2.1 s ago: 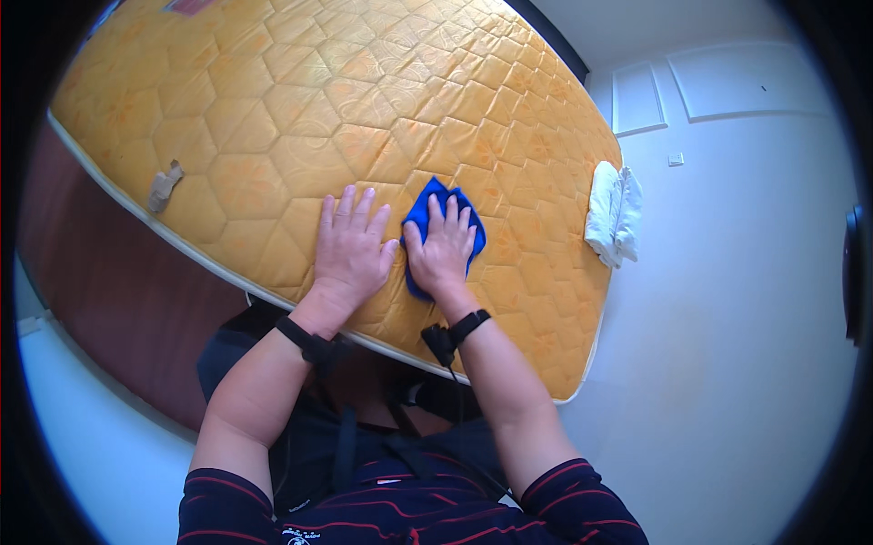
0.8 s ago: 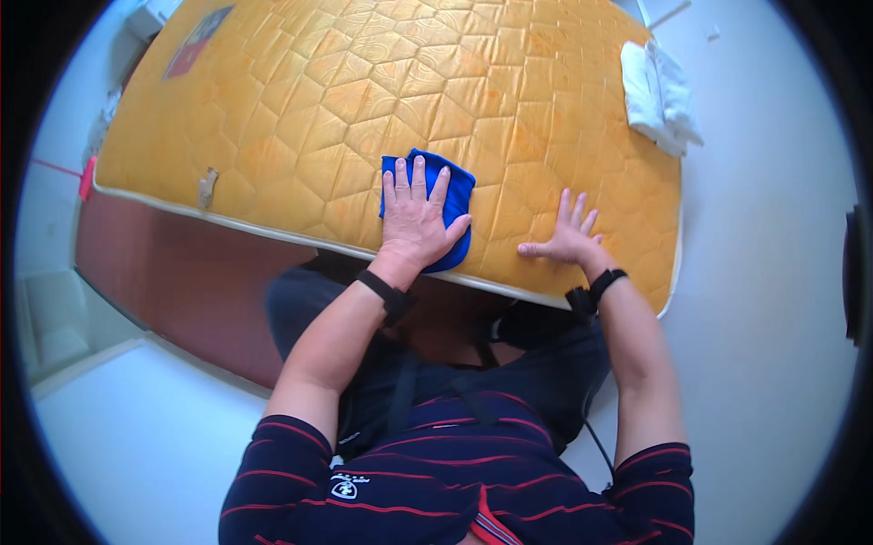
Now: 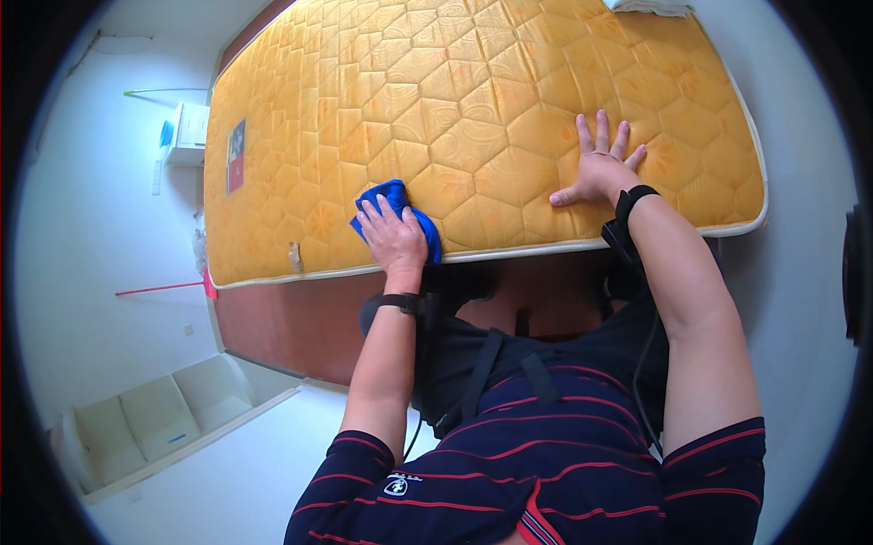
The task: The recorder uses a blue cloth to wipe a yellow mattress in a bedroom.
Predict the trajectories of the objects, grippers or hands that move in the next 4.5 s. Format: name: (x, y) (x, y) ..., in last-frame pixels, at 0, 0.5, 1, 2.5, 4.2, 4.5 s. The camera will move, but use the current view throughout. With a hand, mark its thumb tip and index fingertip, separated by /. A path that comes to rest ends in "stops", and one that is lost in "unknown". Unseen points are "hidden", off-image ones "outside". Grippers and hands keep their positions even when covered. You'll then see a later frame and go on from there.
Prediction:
blue cloth: (397, 222) (501, 210) (416, 225) (428, 215) stops
left hand: (407, 209)/(377, 194) (526, 221)/(511, 180) (430, 214)/(396, 198) (437, 202)/(408, 184) (436, 202)/(409, 183) unknown

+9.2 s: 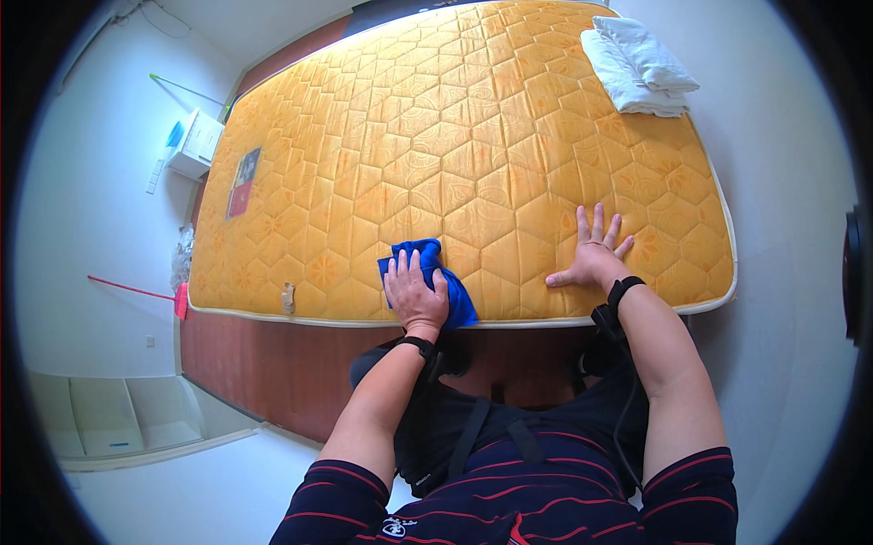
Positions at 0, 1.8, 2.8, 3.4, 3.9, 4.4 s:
blue cloth: hidden (459, 137) (474, 89) (419, 161) (442, 235) (433, 195)

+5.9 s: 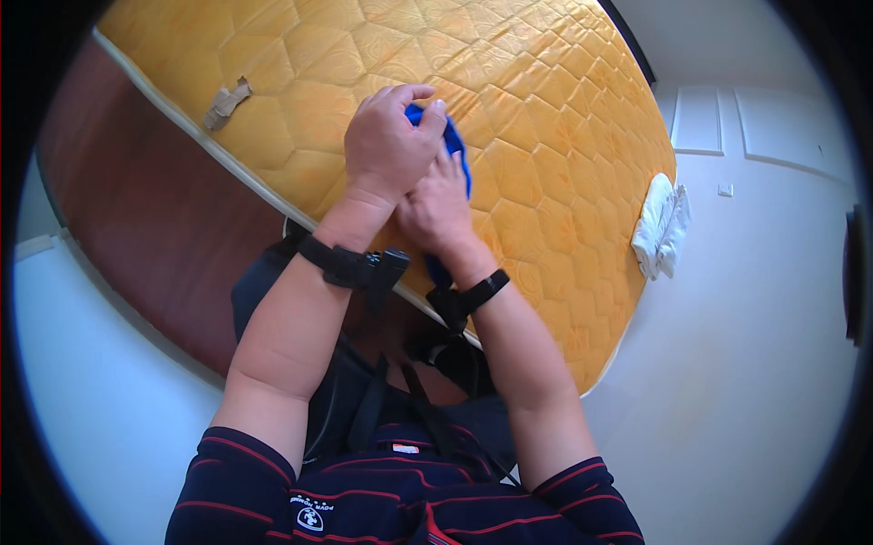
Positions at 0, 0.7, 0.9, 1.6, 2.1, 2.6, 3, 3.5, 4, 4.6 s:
blue cloth: (439, 174) (440, 239) (402, 201) (435, 239) (407, 232) (371, 211) (398, 238) (424, 262) (380, 181) (416, 240)
left hand: (436, 103)/(423, 92) (477, 268)/(471, 209) (440, 223)/(413, 155) (440, 254)/(453, 213) (423, 251)/(418, 208) (381, 222)/(373, 175) (411, 256)/(404, 214) (421, 274)/(446, 238) (404, 195)/(396, 132) (423, 259)/(444, 209)
right hand: (389, 184)/(394, 147) (503, 317)/(559, 281) (491, 311)/(554, 275) unknown

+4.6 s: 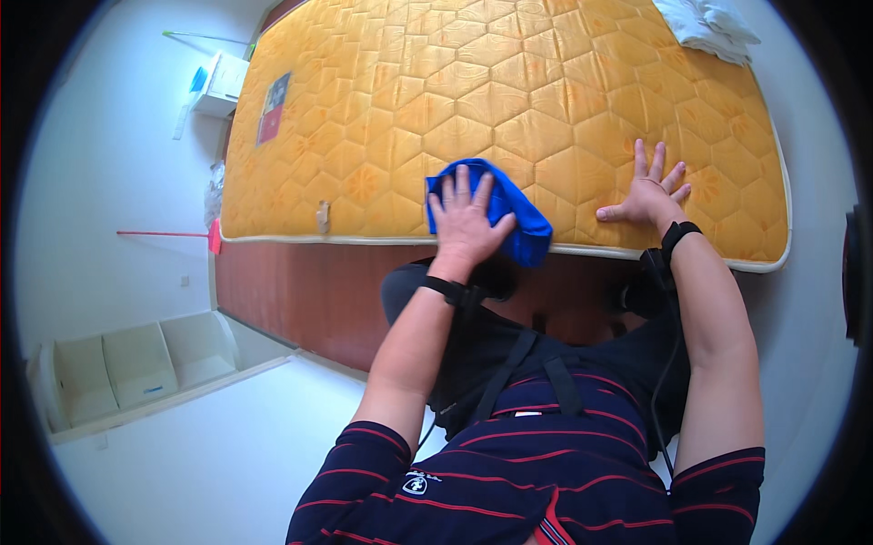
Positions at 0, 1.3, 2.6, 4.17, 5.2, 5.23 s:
blue cloth: (487, 208) (443, 199) (483, 192) (540, 211) (530, 207) (524, 206)
left hand: (506, 218)/(486, 172) (457, 196)/(433, 167) (512, 201)/(479, 158) (561, 230)/(559, 188) (551, 217)/(547, 176) (544, 218)/(540, 178)

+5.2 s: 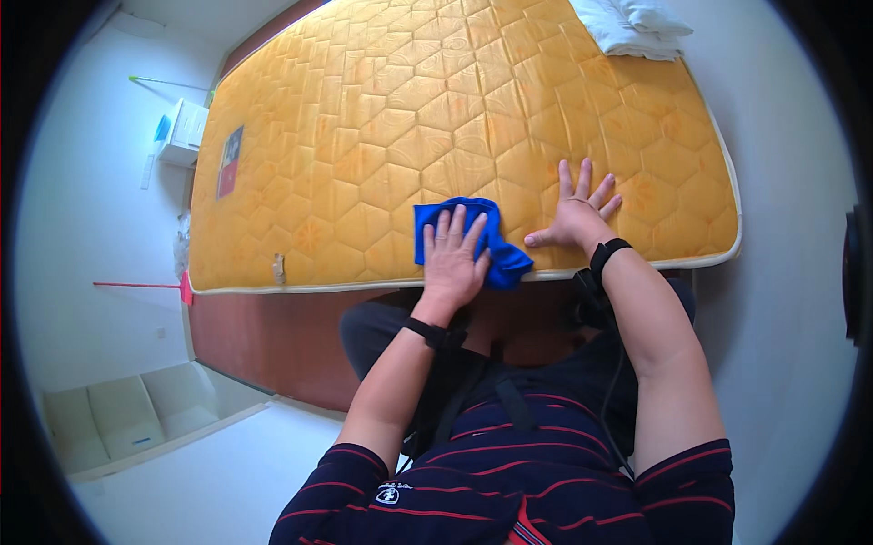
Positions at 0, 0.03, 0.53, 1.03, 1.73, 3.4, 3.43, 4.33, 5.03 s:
blue cloth: (467, 241) (461, 241) (460, 158) (471, 183) (477, 129) (483, 239) (480, 234) (485, 222) (492, 180)
left hand: (488, 248)/(480, 210) (482, 250)/(473, 212) (482, 156)/(458, 125) (491, 189)/(475, 154) (502, 129)/(478, 96) (504, 251)/(499, 211) (505, 245)/(498, 206) (509, 240)/(504, 197) (517, 188)/(503, 150)

